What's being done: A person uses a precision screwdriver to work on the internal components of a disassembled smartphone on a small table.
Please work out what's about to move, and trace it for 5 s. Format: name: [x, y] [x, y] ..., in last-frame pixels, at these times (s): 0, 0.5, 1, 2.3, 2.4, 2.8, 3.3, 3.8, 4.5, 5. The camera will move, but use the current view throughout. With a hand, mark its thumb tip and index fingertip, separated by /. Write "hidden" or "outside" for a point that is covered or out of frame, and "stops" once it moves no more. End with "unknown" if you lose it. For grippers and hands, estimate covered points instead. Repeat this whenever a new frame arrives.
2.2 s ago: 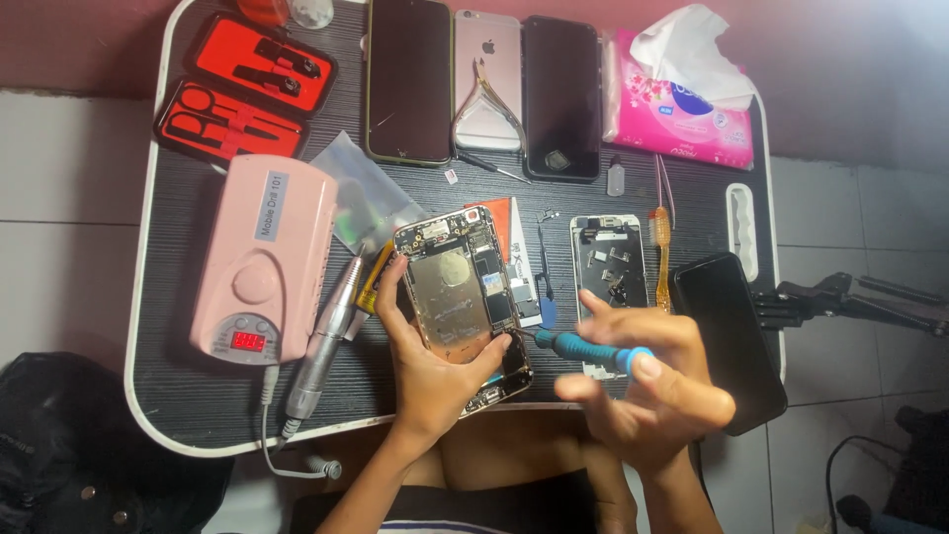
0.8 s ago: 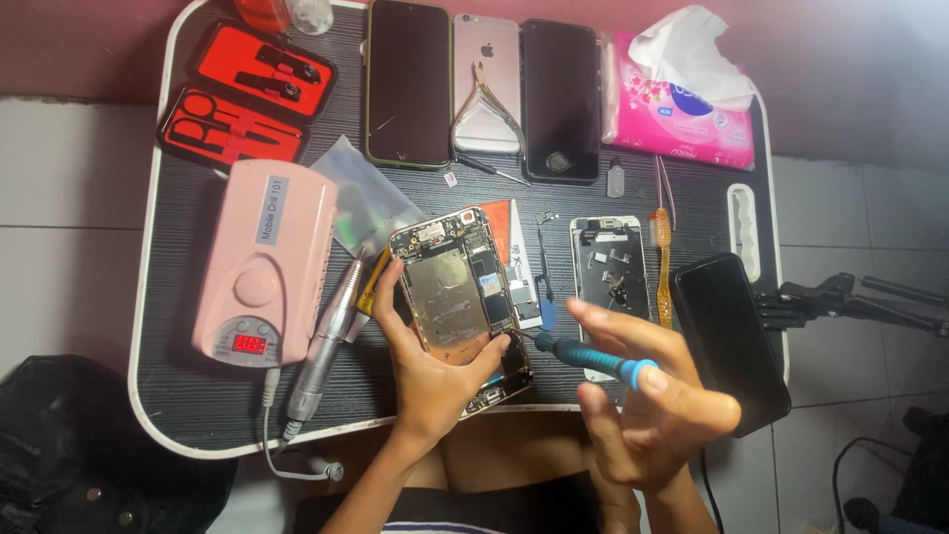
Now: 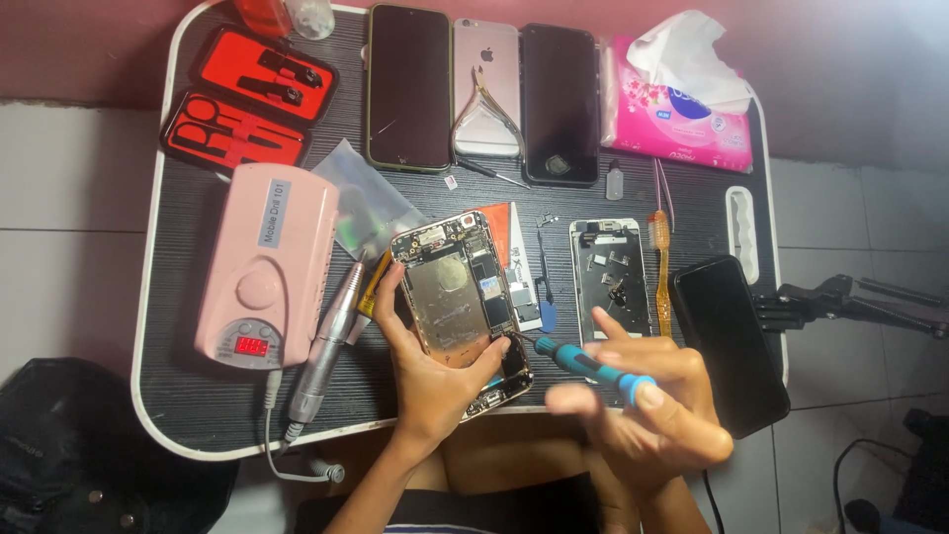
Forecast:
blue precision screwdriver: [586, 366] [585, 357] [598, 371] [595, 362] [591, 360] [605, 361] [627, 352] [615, 351] [744, 354] [686, 403]
right hand: [563, 400]/[655, 395] [569, 397]/[649, 380] [590, 385]/[666, 407] [565, 390]/[669, 390] [581, 383]/[663, 391] [575, 366]/[687, 383] [621, 351]/[731, 374] [606, 353]/[711, 375] [748, 348]/[799, 333] [668, 395]/[686, 386]

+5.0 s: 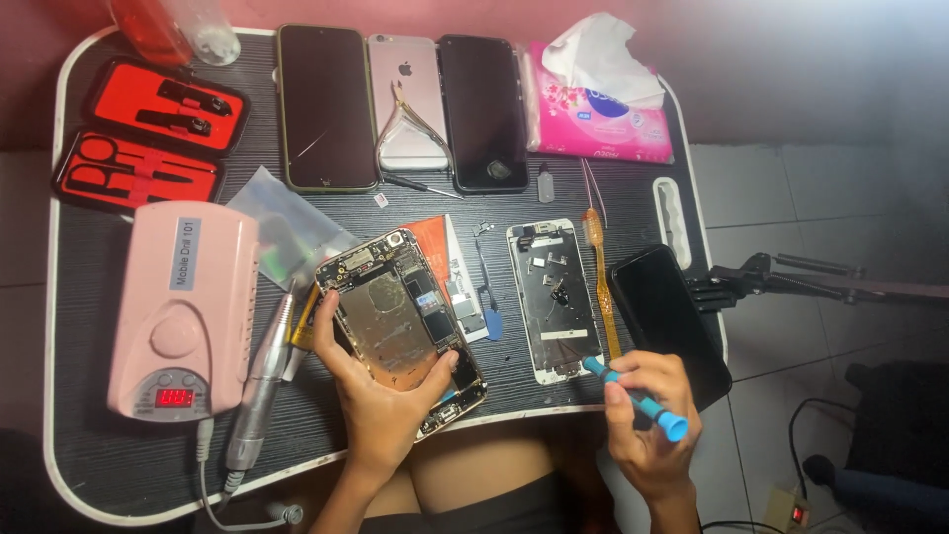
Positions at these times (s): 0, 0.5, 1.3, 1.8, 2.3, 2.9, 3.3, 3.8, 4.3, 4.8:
blue precision screwdriver: [627, 393] [597, 422] [631, 437] [709, 329] [680, 312] [634, 375] [633, 376] [586, 369] [565, 367] [564, 365]
right hand: [610, 387]/[625, 377] [562, 395]/[572, 377] [587, 395]/[590, 378] [679, 327]/[685, 300] [647, 314]/[676, 298] [597, 357]/[638, 356] [601, 357]/[643, 359] [562, 369]/[590, 354] [540, 365]/[572, 353] [541, 362]/[569, 351]

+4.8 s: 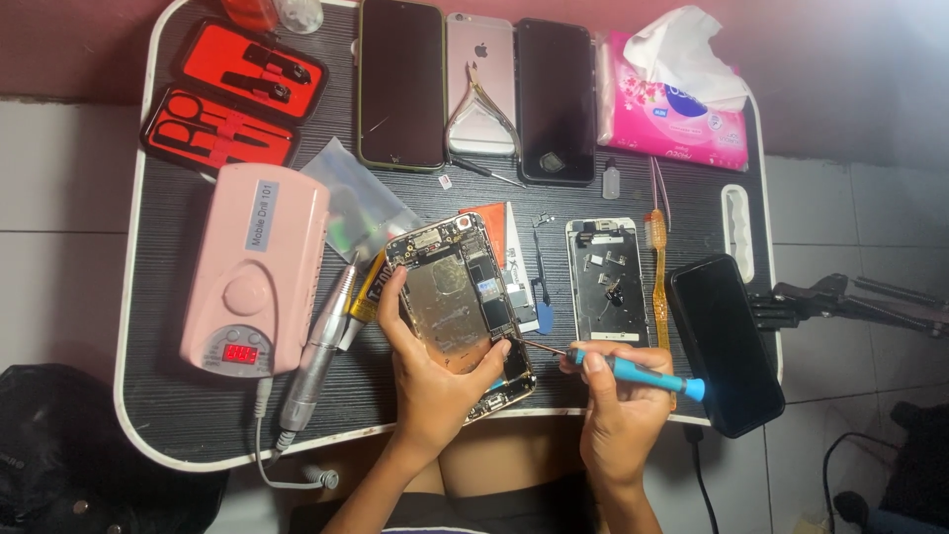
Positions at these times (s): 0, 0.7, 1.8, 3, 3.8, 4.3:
blue precision screwdriver: [615, 366] [615, 366] [617, 375] [612, 392] stops
left hand: [496, 349]/[405, 272] [496, 349]/[405, 273] [498, 344]/[410, 253] [499, 346]/[413, 252] [498, 344]/[410, 252] [495, 341]/[443, 262]
right hand: [591, 361]/[621, 353] [589, 362]/[623, 354] [582, 368]/[624, 364] [568, 376]/[614, 372] [579, 378]/[626, 373] [562, 392]/[603, 370]

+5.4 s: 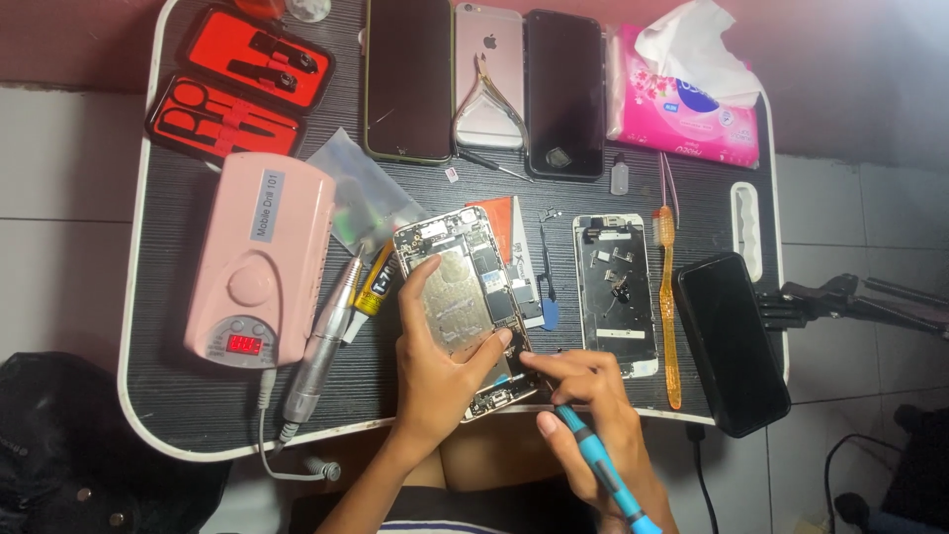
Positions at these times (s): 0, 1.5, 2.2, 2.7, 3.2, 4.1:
blue precision screwdriver: [590, 446] [576, 455] [641, 382] [633, 365] [624, 378] [621, 379]
right hand: [542, 420]/[556, 406] [533, 414]/[558, 419] [588, 368]/[611, 354] [577, 356]/[626, 348] [569, 363]/[613, 360] [566, 365]/[608, 359]

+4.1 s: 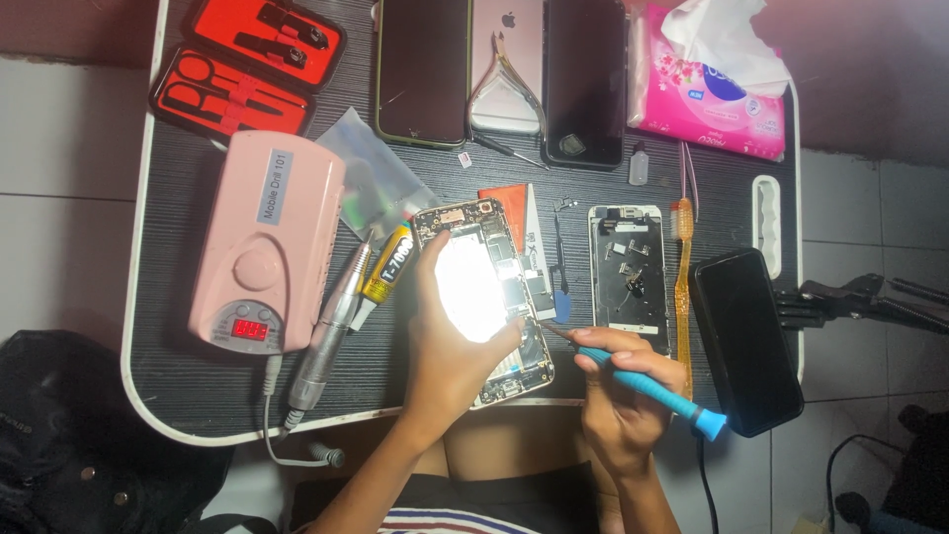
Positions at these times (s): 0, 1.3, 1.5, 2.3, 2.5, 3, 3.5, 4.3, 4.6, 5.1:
blue precision screwdriver: [633, 377] [616, 376] [616, 351] [625, 340] [632, 335] [626, 334] [613, 340] stops
opened smartphone chassis with exposed logic board: [480, 304] [476, 302] [480, 306] [492, 299] [490, 289] [480, 271] stops
left hand: [514, 326]/[446, 237] [515, 338]/[453, 251] [515, 340]/[456, 254] [516, 337]/[432, 224] [517, 326]/[491, 287] [510, 307]/[489, 267] [508, 310]/[486, 274] [509, 309]/[480, 271] stops
right hand: [576, 360]/[621, 356] [566, 356]/[570, 333] [573, 347]/[657, 372] [625, 356]/[682, 328] [631, 344]/[718, 351] [629, 361]/[700, 369] [615, 371]/[683, 375] [603, 361]/[683, 373] [605, 358]/[677, 364] [608, 360]/[683, 372]

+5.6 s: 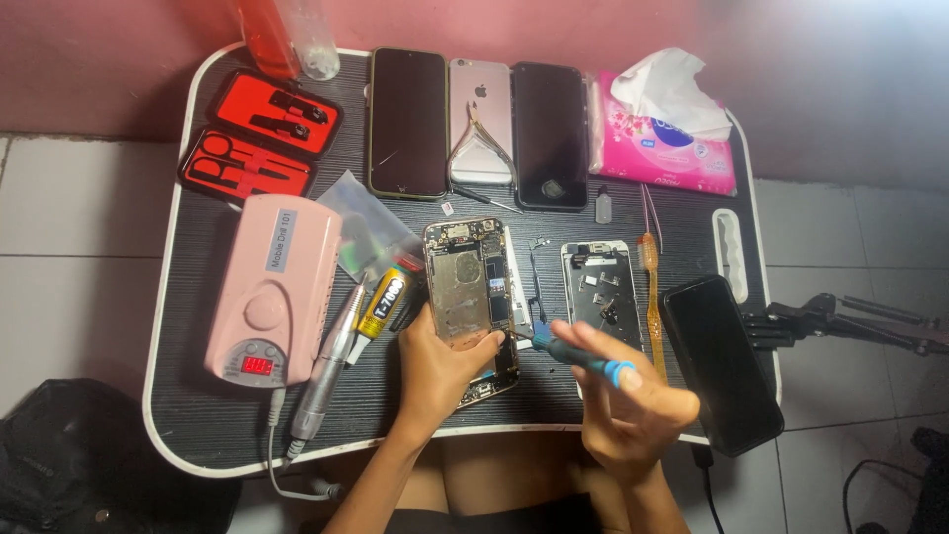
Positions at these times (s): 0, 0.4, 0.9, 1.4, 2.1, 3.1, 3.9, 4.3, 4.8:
blue precision screwdriver: [575, 355] [578, 350] [582, 355] [572, 360] [667, 352] [606, 361] [600, 361] [576, 355] [566, 357]
right hand: [573, 374]/[629, 379] [559, 357]/[639, 374] [568, 362]/[646, 387] [562, 370]/[631, 388] [698, 348]/[765, 371] [610, 370]/[692, 397] [604, 372]/[688, 397] [567, 377]/[627, 376] [570, 373]/[618, 386]

